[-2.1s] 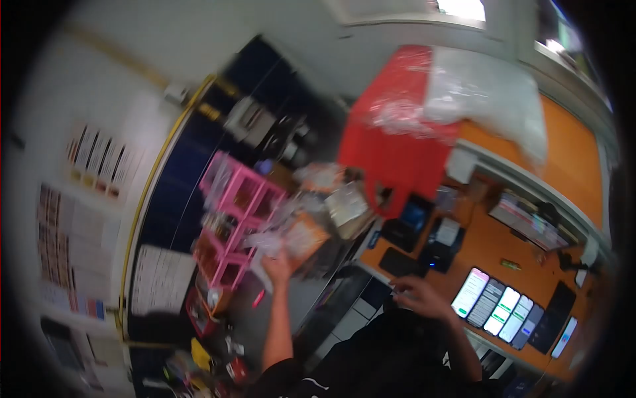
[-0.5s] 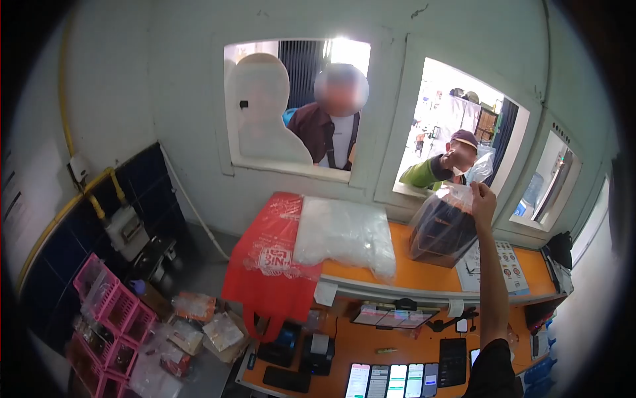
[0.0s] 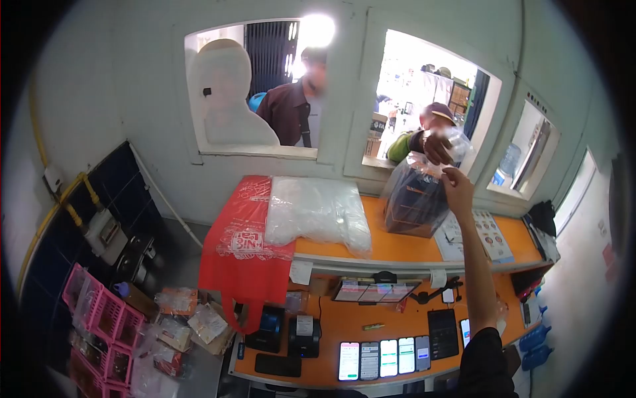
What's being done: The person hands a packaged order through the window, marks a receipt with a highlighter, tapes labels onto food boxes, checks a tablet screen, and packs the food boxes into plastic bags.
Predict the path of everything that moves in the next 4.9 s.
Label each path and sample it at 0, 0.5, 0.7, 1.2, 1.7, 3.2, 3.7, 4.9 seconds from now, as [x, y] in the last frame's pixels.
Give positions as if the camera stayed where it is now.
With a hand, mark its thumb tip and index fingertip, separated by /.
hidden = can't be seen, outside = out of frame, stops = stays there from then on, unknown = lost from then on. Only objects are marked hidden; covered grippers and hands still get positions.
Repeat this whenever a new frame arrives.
packaged order in clear plastic bag: [417, 197] [389, 253] hidden hidden hidden hidden hidden hidden
left hand: [268, 382]/[267, 382] outside outside outside unknown
right hand: [443, 174]/[445, 167] [334, 336]/[334, 336] outside [152, 396]/[145, 390] [153, 395]/[152, 391] outside outside outside

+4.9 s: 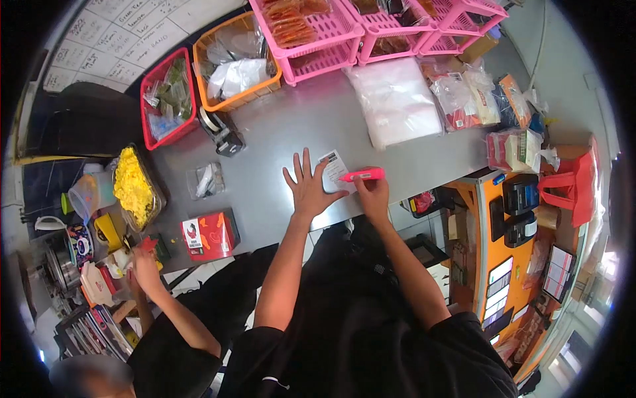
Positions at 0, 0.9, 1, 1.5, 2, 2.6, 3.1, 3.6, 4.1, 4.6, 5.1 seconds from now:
pink highlighter: [363, 175] [353, 176] [359, 175] [358, 177] [358, 178] [358, 183] [377, 174] [308, 157] [270, 134] stops
food box with red sleeve: [210, 235] [210, 235] [210, 235] [210, 235] [210, 235] [210, 235] [210, 235] [210, 235] [207, 235] [272, 228] [278, 212]
left hand: [346, 191]/[325, 156] [345, 197]/[324, 157] [346, 197]/[324, 157] [346, 197]/[324, 156] [345, 196]/[324, 156] [346, 197]/[324, 156] [346, 196]/[323, 156] [300, 216]/[260, 206] [224, 251]/[228, 245] [254, 254]/[249, 249] [286, 238]/[253, 191]
right hand: [356, 173]/[361, 169] [345, 176]/[350, 170] [348, 176]/[354, 170] [351, 178]/[356, 173] [348, 180]/[352, 174] [353, 182]/[356, 176] [362, 174]/[361, 173] [301, 167]/[305, 154] [213, 234]/[203, 213] [308, 254]/[304, 236] [285, 206]/[278, 185]

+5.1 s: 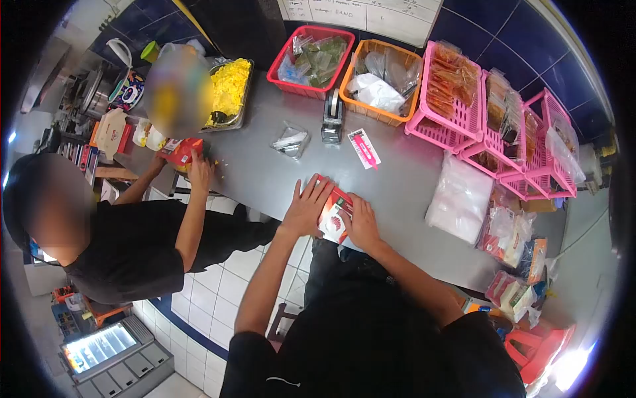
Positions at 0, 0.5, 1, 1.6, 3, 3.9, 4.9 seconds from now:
food box with red sleeve: [331, 209] [339, 222] [339, 220] [348, 224] [348, 224] [344, 224] [333, 208]
food box with red sleeve: [184, 153] [184, 153] [184, 153] [184, 153] [184, 153] [184, 153] [300, 172]
left hand: [320, 232]/[331, 180] [336, 236]/[326, 198] [336, 237]/[325, 194] [345, 241]/[333, 205] [345, 243]/[336, 205] [346, 244]/[335, 205] [310, 194]/[276, 168]
right hand: [342, 209]/[350, 191] [347, 205]/[350, 194] [348, 203]/[351, 195] [331, 128]/[333, 126] [349, 199]/[347, 191] [356, 198]/[357, 193] [337, 196]/[347, 172]

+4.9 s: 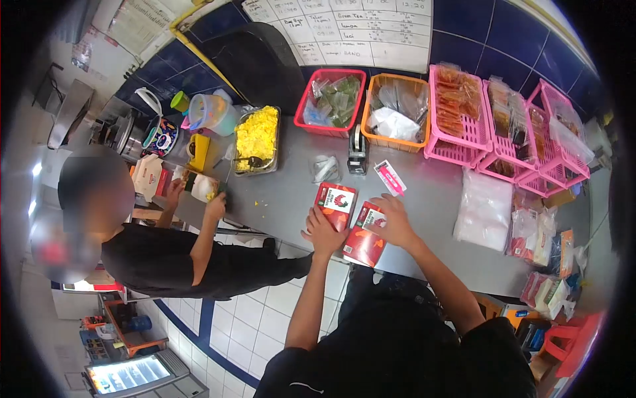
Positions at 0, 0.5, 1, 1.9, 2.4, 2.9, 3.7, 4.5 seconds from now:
food box with red sleeve: [367, 235] [406, 233] [417, 222] stops
food box with red sleeve: [334, 207] [337, 219] [331, 220] stops
left hand: [346, 225]/[313, 204] [330, 242]/[324, 205] [327, 235]/[327, 201] stops
right hand: [369, 224]/[376, 201] [391, 225]/[410, 201] [344, 206]/[349, 200] [354, 161]/[360, 158] [354, 168]/[354, 171] [351, 170]/[351, 170] [338, 205]/[339, 201] [333, 232]/[344, 199]

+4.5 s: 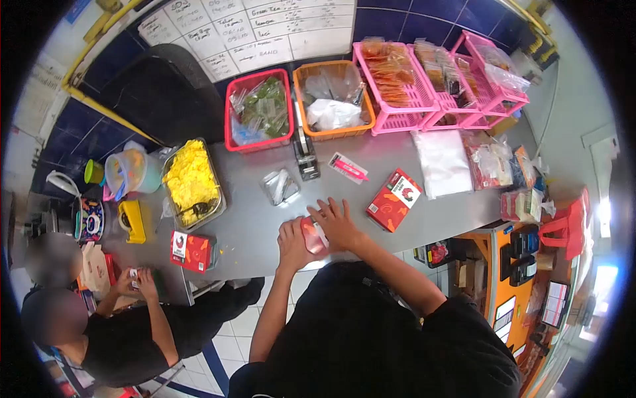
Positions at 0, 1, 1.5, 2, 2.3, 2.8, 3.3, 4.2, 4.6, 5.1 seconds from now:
food box with red sleeve: [395, 200] [403, 199] [362, 204] stops
food box with red sleeve: [315, 236] [369, 200] [387, 195] [376, 196] stops
food box with red sleeve: [137, 280] [137, 280] [137, 280] [171, 261] [176, 256] [190, 263] [305, 266] [310, 247] [309, 245] [315, 245]
left hand: [324, 252]/[303, 214] [356, 227]/[346, 200] [336, 234]/[322, 218] [178, 237]/[157, 263] [190, 235]/[162, 254] [216, 258]/[174, 253] [312, 274]/[311, 233] [311, 261]/[301, 227] stops
right hand: [320, 246]/[316, 209] [388, 207]/[417, 179] [385, 200]/[404, 168] [323, 241]/[323, 207] [333, 260]/[331, 228] [336, 254]/[332, 224] [334, 263]/[316, 227] [334, 257]/[325, 222] [328, 254]/[325, 219] [338, 221]/[336, 217]

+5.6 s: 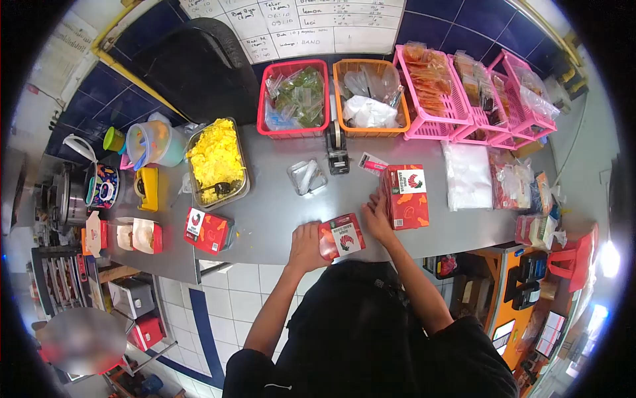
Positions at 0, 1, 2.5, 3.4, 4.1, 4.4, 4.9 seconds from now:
food box with red sleeve: [392, 199] [416, 193] stops
food box with red sleeve: [407, 197] [434, 188] stops
food box with red sleeve: [208, 231] [208, 231] [202, 228] [213, 236] [321, 237] stops
food box with red sleeve: [339, 237] [340, 237] [367, 208] [386, 200] stops
left hand: [332, 255]/[321, 221] [331, 256]/[322, 218] [216, 209]/[187, 236] [223, 239]/[189, 238] [319, 258]/[307, 218] [321, 256]/[305, 223] [320, 256]/[304, 222]
right hand: [361, 205]/[369, 189] [338, 170]/[337, 172] [359, 237]/[381, 199] [362, 244]/[371, 214] [327, 240]/[327, 208] [325, 220]/[328, 213] [326, 218]/[330, 212]

